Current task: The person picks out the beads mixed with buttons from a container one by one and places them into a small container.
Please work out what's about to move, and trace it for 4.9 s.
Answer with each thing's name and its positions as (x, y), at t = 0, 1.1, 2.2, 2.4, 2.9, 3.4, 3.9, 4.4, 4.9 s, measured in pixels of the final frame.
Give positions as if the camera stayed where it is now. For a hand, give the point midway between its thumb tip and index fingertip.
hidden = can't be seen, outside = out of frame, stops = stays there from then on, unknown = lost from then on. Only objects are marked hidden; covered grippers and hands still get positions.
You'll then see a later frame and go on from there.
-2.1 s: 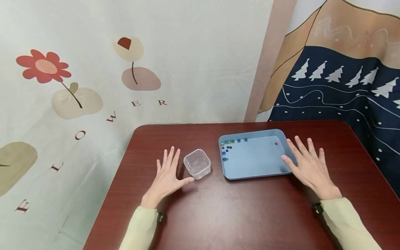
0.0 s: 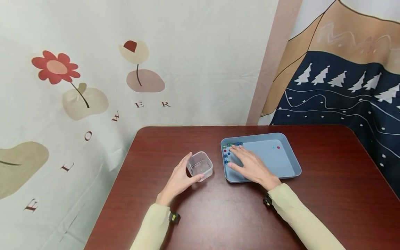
blue glass bead: (226, 162) (226, 163) (224, 156) (221, 157) (209, 158) (204, 163) (204, 168) hidden hidden
right hand: (224, 157) (220, 164) (217, 158) (215, 158) (203, 159) (198, 163) (198, 164) (203, 159) (218, 152)

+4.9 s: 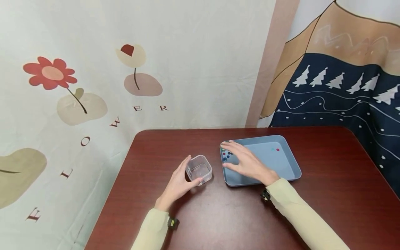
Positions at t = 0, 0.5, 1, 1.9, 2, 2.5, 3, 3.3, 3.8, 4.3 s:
blue glass bead: (225, 159) (225, 159) (225, 159) (225, 159) (225, 159) (225, 159) (225, 158) (224, 154) (223, 151) (212, 157)
right hand: (217, 156) (223, 151) (222, 153) (220, 160) (219, 160) (220, 161) (220, 160) (219, 155) (218, 153) (207, 159)

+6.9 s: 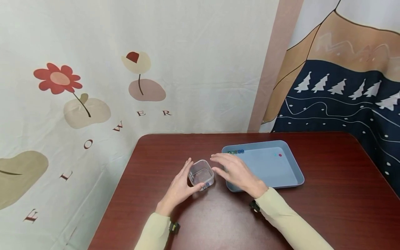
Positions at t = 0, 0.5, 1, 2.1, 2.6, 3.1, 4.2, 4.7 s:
right hand: (206, 164) (221, 155) (229, 150) (237, 154) (238, 155) stops

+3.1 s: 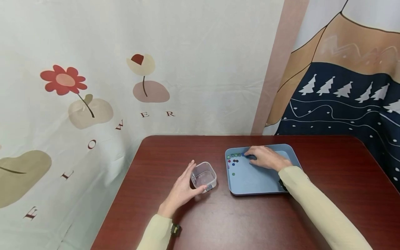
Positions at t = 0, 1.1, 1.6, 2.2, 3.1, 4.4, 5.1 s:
blue glass bead: (247, 156) (248, 158) (249, 156) (244, 152) (227, 163) (211, 172) (210, 172)
right hand: (242, 160) (243, 160) (243, 158) (240, 155) (222, 165) (205, 173) (204, 173)

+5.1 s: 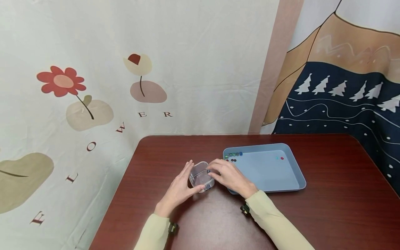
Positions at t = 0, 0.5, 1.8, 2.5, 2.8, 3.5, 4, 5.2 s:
right hand: (202, 173) (202, 173) (229, 156) (237, 157) (237, 158) (235, 159) (236, 159) (238, 162)

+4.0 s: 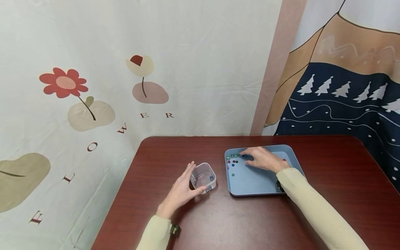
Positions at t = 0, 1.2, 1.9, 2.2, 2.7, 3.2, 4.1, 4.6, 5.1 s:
blue glass bead: (242, 156) (244, 160) (245, 162) (245, 160) (244, 155) (244, 156) (226, 165) (216, 171) (210, 172)
right hand: (238, 160) (240, 163) (240, 164) (240, 162) (239, 158) (239, 158) (221, 167) (210, 172) (204, 174)

